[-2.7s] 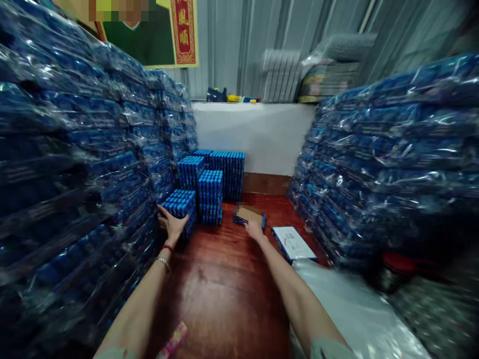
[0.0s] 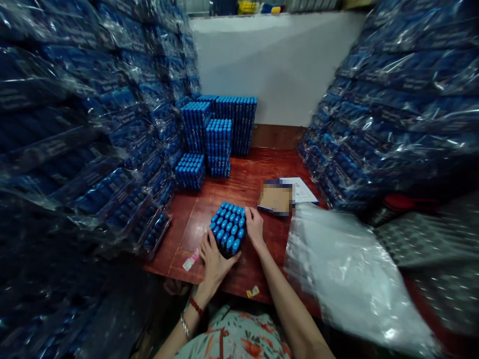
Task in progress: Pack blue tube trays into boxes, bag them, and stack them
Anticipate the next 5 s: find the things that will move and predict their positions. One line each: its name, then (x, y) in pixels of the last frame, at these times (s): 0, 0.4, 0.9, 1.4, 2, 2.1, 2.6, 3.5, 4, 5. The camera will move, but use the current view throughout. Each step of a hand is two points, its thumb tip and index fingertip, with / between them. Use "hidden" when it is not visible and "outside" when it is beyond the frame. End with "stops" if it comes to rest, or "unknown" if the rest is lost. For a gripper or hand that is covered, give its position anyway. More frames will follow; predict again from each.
tray of blue tubes: (228, 226) (225, 222) (225, 224) (236, 241) (236, 246) stops
shallow blue cardboard box: (227, 240) (225, 235) (224, 237) (236, 253) stops
clear plastic bag: hidden hidden hidden hidden (331, 262) (316, 253) (295, 254) (268, 238) (250, 149) (225, 200)
clear plastic bag: hidden hidden hidden hidden hidden hidden (300, 266) (281, 288) (281, 293) (344, 259)
left hand: (237, 250)/(207, 228) (234, 245)/(202, 226) (213, 211)/(209, 204) (232, 235)/(217, 217) (248, 239)/(240, 217) (273, 266)/(266, 224) (288, 225)/(277, 235) (242, 199)/(238, 201) (207, 175)/(209, 177) (212, 216)/(209, 220)
right hand: (245, 208)/(242, 212) (244, 210)/(242, 206) (234, 200)/(238, 189) (268, 230)/(264, 224) (327, 250)/(323, 258) (321, 233)/(318, 246) (321, 214)/(312, 224) (267, 203)/(273, 206) (270, 186)/(264, 181) (342, 228)/(340, 226)

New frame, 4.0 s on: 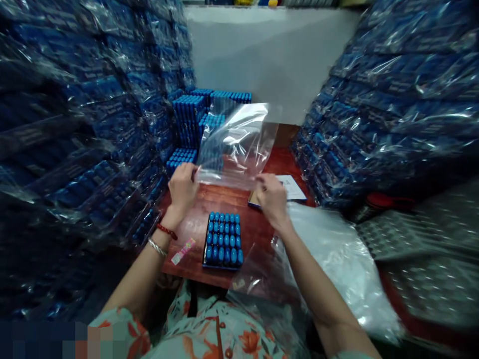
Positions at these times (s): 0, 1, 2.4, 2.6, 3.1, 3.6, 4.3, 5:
tray of blue tubes: (224, 239) (224, 239) (224, 239) (224, 239) (224, 239) (224, 239) (227, 273) (228, 273)
shallow blue cardboard box: (223, 249) (223, 249) (223, 249) (223, 249) (223, 249) (223, 249) (226, 281) (227, 281)
clear plastic bag: (238, 145) (216, 196) (217, 192) (217, 189) (223, 193) (228, 194) (231, 214) (231, 215)
clear plastic bag: (262, 284) (322, 252) hidden hidden hidden hidden hidden hidden
left hand: (195, 170)/(197, 172) (202, 212)/(199, 216) (210, 197)/(207, 199) (212, 195)/(209, 195) (207, 201)/(205, 204) (210, 201)/(210, 203) (206, 228)/(209, 232) (211, 237)/(212, 239)
right hand: (257, 182)/(252, 178) (324, 224)/(322, 222) (226, 193)/(221, 190) (231, 193)/(225, 188) (234, 199)/(232, 193) (250, 204)/(246, 201) (247, 235)/(242, 233) (248, 238)/(248, 233)

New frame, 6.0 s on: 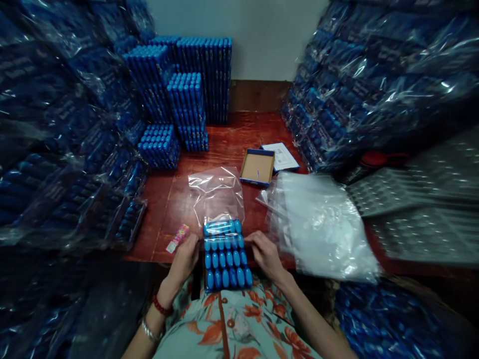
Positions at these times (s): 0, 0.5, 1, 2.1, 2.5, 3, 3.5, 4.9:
tray of blue tubes: (226, 255) (226, 255) (225, 259) (226, 232) stops
shallow blue cardboard box: (226, 263) (226, 263) (225, 266) (228, 242) stops
clear plastic bag: (219, 201) (218, 209) (221, 213) (223, 212) (218, 226) (216, 229) (200, 216) (208, 178)
left hand: (198, 243)/(202, 245) (197, 261)/(200, 260) (197, 231)/(203, 232) (199, 236)/(200, 241) (196, 274)/(202, 269) (200, 270)/(207, 263) unknown
right hand: (254, 242)/(245, 243) (252, 257)/(244, 251) (246, 233)/(240, 225) (242, 244)/(235, 243) (255, 265)/(242, 262) (249, 266)/(239, 258) (240, 218)/(232, 214) (196, 160)/(195, 169)

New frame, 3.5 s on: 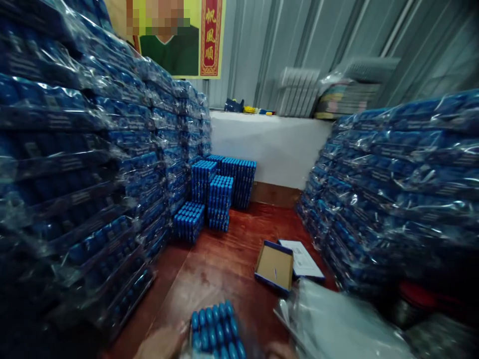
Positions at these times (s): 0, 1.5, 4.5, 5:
clear plastic bag: (210, 309) (225, 263) hidden hidden
right hand: (252, 330)/(244, 320) (219, 242)/(216, 250) unknown

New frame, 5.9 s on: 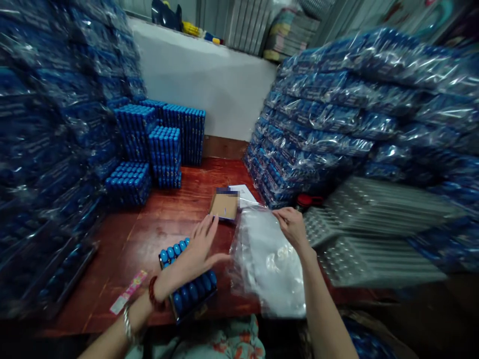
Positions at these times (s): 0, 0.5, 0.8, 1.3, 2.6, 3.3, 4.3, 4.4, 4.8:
tray of blue tubes: (189, 279) (189, 279) (189, 279) (189, 279) (182, 267) (183, 302) (183, 302) (183, 302) (177, 251)
shallow blue cardboard box: (192, 292) (192, 292) (192, 292) (192, 292) (192, 292) (192, 292) (192, 292) (192, 292) (176, 263)
clear plastic bag: (258, 244) (225, 254) (230, 268) (218, 258) (183, 231) (188, 239) (178, 285) (177, 283) (174, 252)
left hand: (228, 250)/(219, 213) (228, 230)/(231, 224) (226, 241)/(232, 238) unknown
right hand: (273, 213)/(268, 215) (252, 253)/(248, 250) (236, 253)/(233, 235) (223, 234)/(226, 235) (202, 251)/(203, 250) (208, 264)/(210, 263) (217, 351)/outside (213, 346)/outside (214, 237)/(214, 243)

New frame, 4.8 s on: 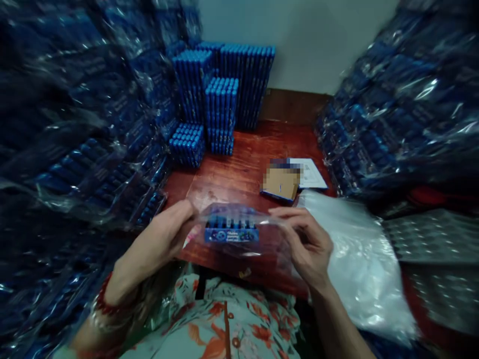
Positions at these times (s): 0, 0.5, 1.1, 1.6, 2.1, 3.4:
tray of blue tubes: (231, 221) (233, 199) (233, 197) (225, 197) (229, 195) (235, 206)
shallow blue cardboard box: (231, 234) (226, 215) (228, 219) (222, 220) (227, 218) (239, 225)
clear plastic bag: (234, 227) (226, 198) (226, 199) (216, 201) (221, 207) (239, 218)
left hand: (197, 224)/(198, 227) (201, 172)/(204, 170) (203, 163)/(208, 158) (195, 165)/(204, 161) (192, 168)/(198, 167) (210, 239)/(224, 242)
right hand: (281, 223)/(280, 229) (272, 170)/(273, 176) (269, 159)/(275, 144) (203, 169)/(195, 161) outside (279, 207)/(273, 219)

